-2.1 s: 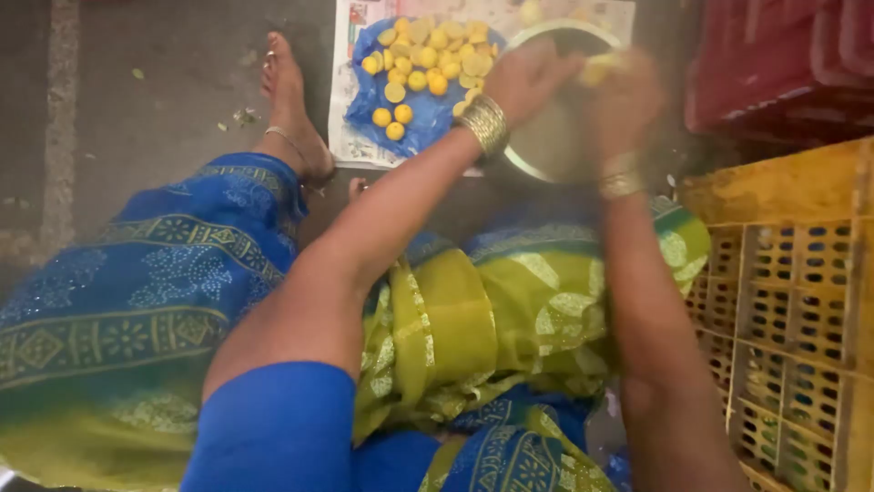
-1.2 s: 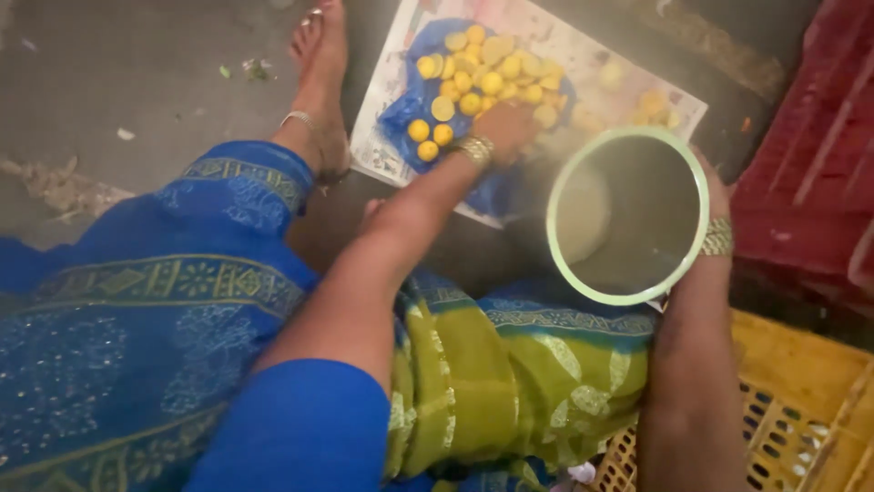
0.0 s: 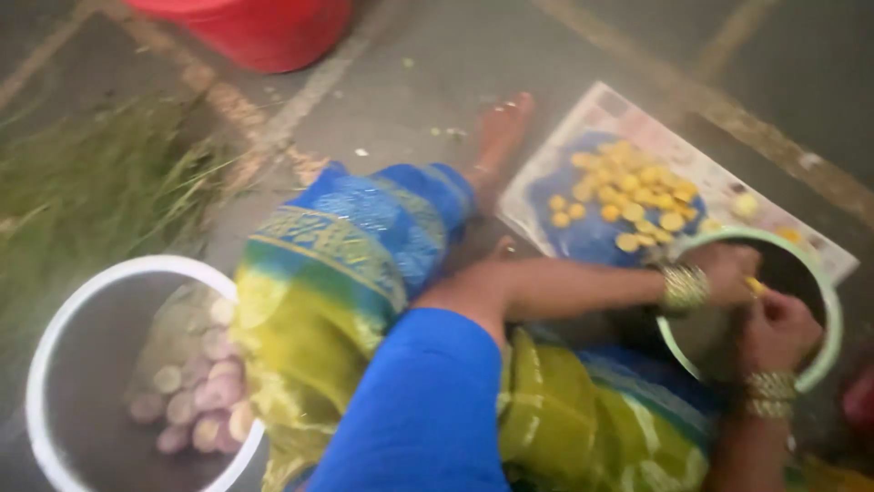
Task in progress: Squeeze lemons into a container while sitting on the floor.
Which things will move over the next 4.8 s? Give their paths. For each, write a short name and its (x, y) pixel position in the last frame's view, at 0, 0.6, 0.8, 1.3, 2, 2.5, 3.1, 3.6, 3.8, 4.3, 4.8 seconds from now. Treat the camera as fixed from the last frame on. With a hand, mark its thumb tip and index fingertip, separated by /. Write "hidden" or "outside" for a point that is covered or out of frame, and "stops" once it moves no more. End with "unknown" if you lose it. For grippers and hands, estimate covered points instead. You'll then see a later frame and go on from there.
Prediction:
lemon half: (754, 286) (779, 291) (778, 312) (777, 312) (775, 312) (777, 318) (781, 324) (785, 324) (787, 324) (811, 341) hidden
left hand: (759, 291)/(748, 274) (769, 295)/(774, 282) (765, 306)/(770, 296) (766, 311)/(767, 302) (763, 315)/(762, 302) (761, 318)/(770, 308) (761, 324)/(753, 318) (762, 325)/(766, 318) (759, 315)/(757, 311) (788, 302)/(778, 278) (643, 275)/(662, 272)
right hand: (752, 298)/(755, 299) (766, 305)/(777, 312) (773, 312)/(778, 297) (777, 318)/(774, 334) (773, 313)/(786, 299) (757, 311)/(760, 336) (787, 330)/(814, 324) (776, 333)/(770, 339) (800, 335)/(791, 334) (805, 341)/(807, 336) (767, 336)/(762, 342)

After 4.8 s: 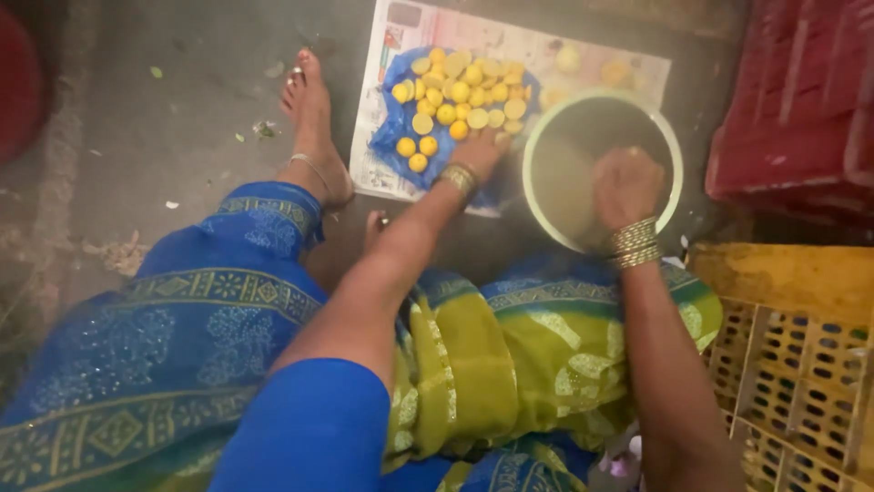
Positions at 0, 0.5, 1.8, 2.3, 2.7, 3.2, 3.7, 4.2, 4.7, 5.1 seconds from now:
lemon half: hidden (490, 72) hidden (591, 137) (593, 137) (597, 137) (620, 117) (612, 121) (619, 110) (612, 127)
left hand: (494, 153)/(508, 141) (494, 76)/(495, 61) (582, 154)/(572, 152) (583, 149)/(576, 141) (588, 156)/(585, 149) (587, 152)/(578, 148) (606, 139)/(600, 120) (601, 144)/(597, 132) (605, 128)/(595, 115) (596, 148)/(617, 123)
right hand: (603, 162)/(604, 168) (604, 157)/(596, 161) (590, 154)/(596, 159) (587, 143)/(596, 147) (593, 150)/(591, 153) (595, 137)/(603, 145) (627, 129)/(627, 133) (622, 132)/(628, 146) (629, 125)/(632, 147) (601, 142)/(599, 141)

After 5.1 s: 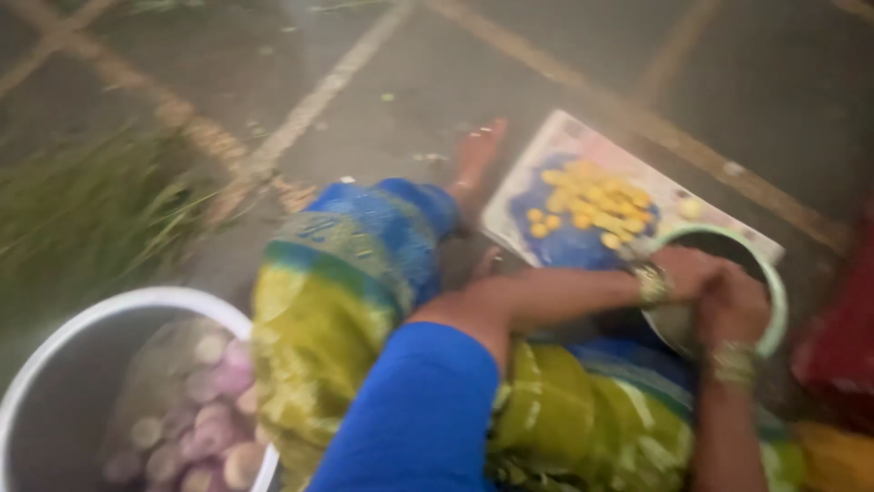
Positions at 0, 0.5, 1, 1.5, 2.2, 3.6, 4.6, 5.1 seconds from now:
lemon half: (730, 272) (721, 283) (728, 285) (735, 288) (744, 296) hidden hidden hidden
lemon half: hidden hidden hidden hidden hidden (700, 194) (713, 275) (721, 267)
left hand: (713, 281)/(737, 269) (708, 285)/(703, 281) (709, 293)/(705, 286) (730, 292)/(713, 282) (720, 271)/(712, 253) (696, 206)/(690, 195) (708, 277)/(701, 272) (718, 266)/(716, 257)
right hand: (724, 274)/(719, 274) (721, 286)/(724, 303) (721, 288)/(723, 273) (737, 291)/(736, 305) (743, 297)/(751, 299) (731, 274)/(733, 264) (710, 277)/(719, 282) (716, 274)/(723, 287)

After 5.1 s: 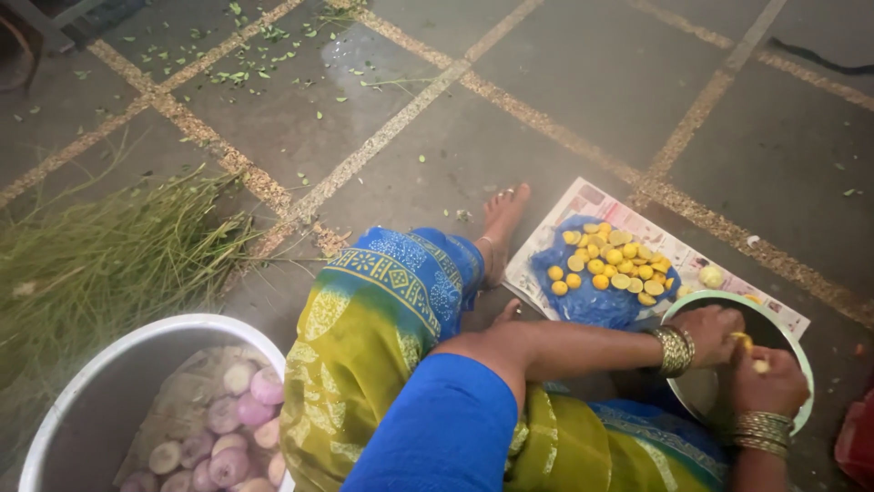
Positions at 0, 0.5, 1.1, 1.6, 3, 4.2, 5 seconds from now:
lemon half: (742, 339) (746, 344) (744, 337) (751, 340) hidden (777, 353) hidden
lemon half: (559, 287) (559, 287) (559, 287) (559, 287) (559, 287) (559, 287) (642, 303)
left hand: (738, 337)/(737, 328) (742, 350)/(729, 351) (741, 346)/(726, 335) (733, 347)/(733, 338) (734, 335)/(746, 325) (643, 260)/(634, 257) (582, 279)/(580, 266)
right hand: (736, 345)/(745, 359) (750, 345)/(749, 350) (742, 340)/(743, 369) (743, 338)/(751, 333) (741, 341)/(742, 346) (775, 353)/(786, 346) (772, 344)/(769, 349)

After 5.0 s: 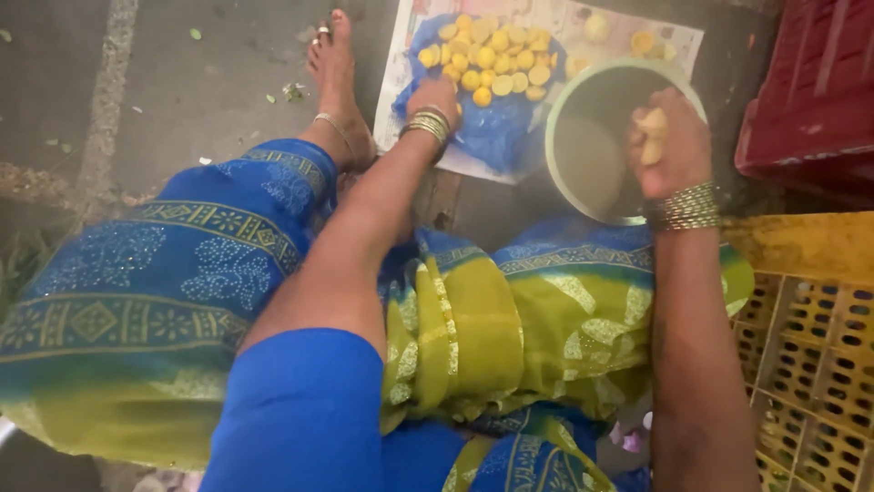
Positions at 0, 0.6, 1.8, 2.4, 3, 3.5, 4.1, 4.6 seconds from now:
lemon half: (520, 107) (613, 87) (604, 110) (614, 111) (626, 111) (625, 110) (625, 109) hidden
left hand: (454, 106)/(445, 90) (607, 66)/(610, 66) (603, 106)/(596, 103) (612, 119)/(610, 107) (618, 126)/(614, 121) (618, 128)/(613, 113) (624, 113)/(612, 113) (621, 117)/(618, 108)
right hand: (661, 94)/(659, 101) (645, 100)/(644, 82) (602, 113)/(610, 113) (607, 129)/(612, 125) (620, 110)/(623, 96) (619, 114)/(629, 125) (624, 109)/(633, 91) (631, 110)/(637, 123)

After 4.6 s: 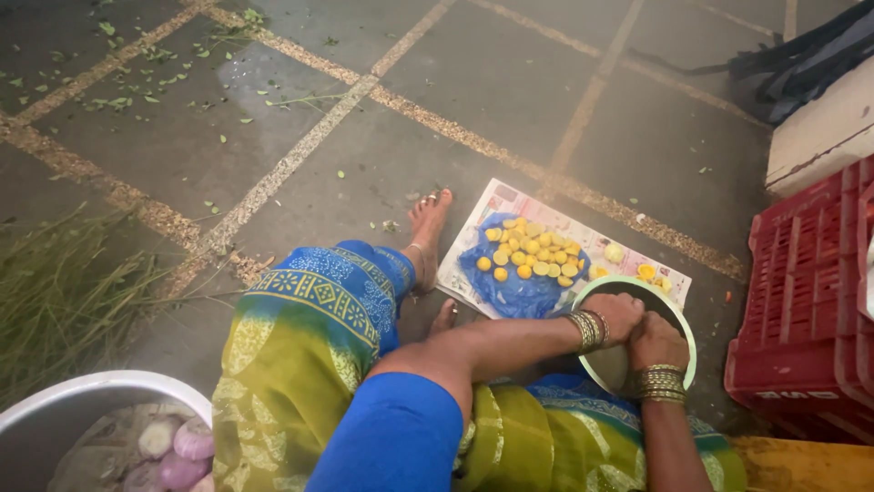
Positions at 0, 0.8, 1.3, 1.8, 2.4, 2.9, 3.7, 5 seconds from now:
lemon half: (500, 273) (500, 273) (500, 273) hidden hidden hidden (629, 300) (627, 298)
left hand: (633, 318)/(630, 312) (635, 307)/(629, 309) (645, 305)/(643, 296) (557, 248)/(554, 243) (505, 275)/(511, 265) (625, 248)/(618, 247) (626, 299)/(625, 299) (625, 299)/(621, 295)
right hand: (640, 315)/(643, 327) (638, 315)/(637, 310) (651, 305)/(650, 309) (654, 301)/(657, 294) (648, 294)/(640, 298) (648, 292)/(644, 286) (629, 303)/(630, 299) (626, 300)/(628, 299)

